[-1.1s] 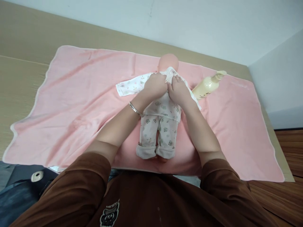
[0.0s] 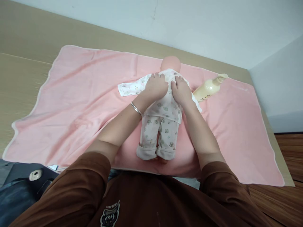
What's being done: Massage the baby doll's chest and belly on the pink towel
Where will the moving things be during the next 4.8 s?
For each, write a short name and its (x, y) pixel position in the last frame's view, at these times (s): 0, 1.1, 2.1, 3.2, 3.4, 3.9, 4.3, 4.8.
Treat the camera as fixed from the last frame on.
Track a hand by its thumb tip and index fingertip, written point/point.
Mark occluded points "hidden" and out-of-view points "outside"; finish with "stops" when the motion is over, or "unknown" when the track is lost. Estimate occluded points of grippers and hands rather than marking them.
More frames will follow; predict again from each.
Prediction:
left hand: (165, 84)/(166, 82) (162, 76)/(164, 74) (161, 76)/(164, 81) (165, 80)/(166, 79) (165, 87)/(167, 83) (164, 80)/(166, 78) (164, 79)/(167, 81) (163, 77)/(165, 76)
right hand: (172, 81)/(171, 79) (169, 80)/(170, 75) (166, 87)/(171, 77) (168, 86)/(169, 75) (170, 81)/(172, 73) (170, 85)/(169, 75) (169, 88)/(170, 75) (170, 82)/(172, 74)

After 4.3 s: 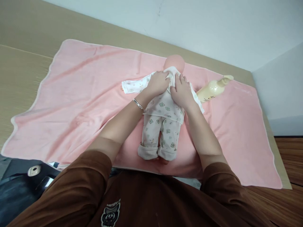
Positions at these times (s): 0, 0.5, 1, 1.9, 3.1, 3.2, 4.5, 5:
right hand: (172, 88)/(174, 75) (174, 82)/(175, 73) (173, 81)/(174, 73) (174, 82)/(176, 73) (172, 86)/(171, 75) (175, 83)/(174, 74) (173, 88)/(172, 76) (176, 83)/(176, 76)

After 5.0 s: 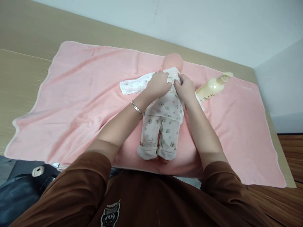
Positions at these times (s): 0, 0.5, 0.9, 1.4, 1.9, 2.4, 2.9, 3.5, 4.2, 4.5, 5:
left hand: (167, 83)/(169, 82) (166, 78)/(168, 73) (167, 79)/(167, 72) (167, 79)/(166, 73) (168, 79)/(168, 73) (167, 79)/(168, 75) (166, 77)/(168, 80) (166, 83)/(168, 85) (169, 84)/(170, 81) (166, 79)/(167, 81) (168, 80)/(167, 79)
right hand: (175, 81)/(174, 74) (170, 83)/(172, 74) (173, 78)/(173, 76) (173, 79)/(174, 76) (173, 78)/(173, 75) (172, 80)/(175, 72) (173, 82)/(171, 80) (173, 81)/(172, 75) (176, 78)/(174, 79) (170, 85)/(173, 76) (173, 81)/(172, 77)

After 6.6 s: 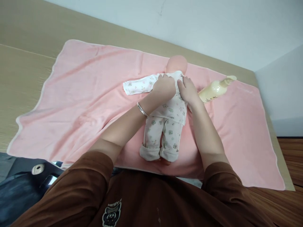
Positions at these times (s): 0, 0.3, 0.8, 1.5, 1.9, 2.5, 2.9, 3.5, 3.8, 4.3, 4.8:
left hand: (171, 86)/(171, 87) (171, 82)/(169, 83) (172, 79)/(169, 78) (171, 80)/(169, 77) (172, 81)/(171, 81) (171, 79)/(169, 79) (172, 83)/(172, 82) (173, 84)/(170, 83) (172, 80)/(170, 80) (172, 80)/(170, 78) (171, 79)/(170, 76)
right hand: (177, 79)/(177, 81) (173, 86)/(176, 81) (176, 80)/(176, 82) (174, 82)/(175, 83) (177, 79)/(176, 82) (176, 85)/(173, 85) (176, 83)/(177, 81) (178, 80)/(177, 82) (174, 85)/(175, 79) (177, 82)/(177, 80) (184, 75)/(185, 65)

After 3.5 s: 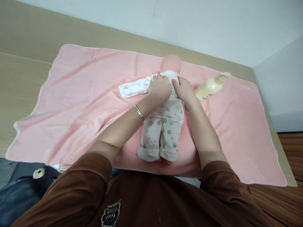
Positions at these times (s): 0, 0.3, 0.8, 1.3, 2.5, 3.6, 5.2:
left hand: (168, 83)/(166, 82) (167, 79)/(165, 80) (167, 79)/(166, 77) (166, 78)/(165, 75) (165, 77)/(165, 74) unknown
right hand: (173, 79)/(173, 81) (169, 84)/(170, 78) (173, 81)/(172, 79) (178, 74)/(179, 64) (173, 83)/(173, 71) (196, 66)/(188, 56) unknown

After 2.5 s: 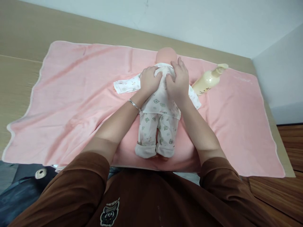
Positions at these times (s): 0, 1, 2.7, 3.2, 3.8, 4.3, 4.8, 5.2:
right hand: (168, 77)/(168, 65) (190, 58)/(182, 48) unknown

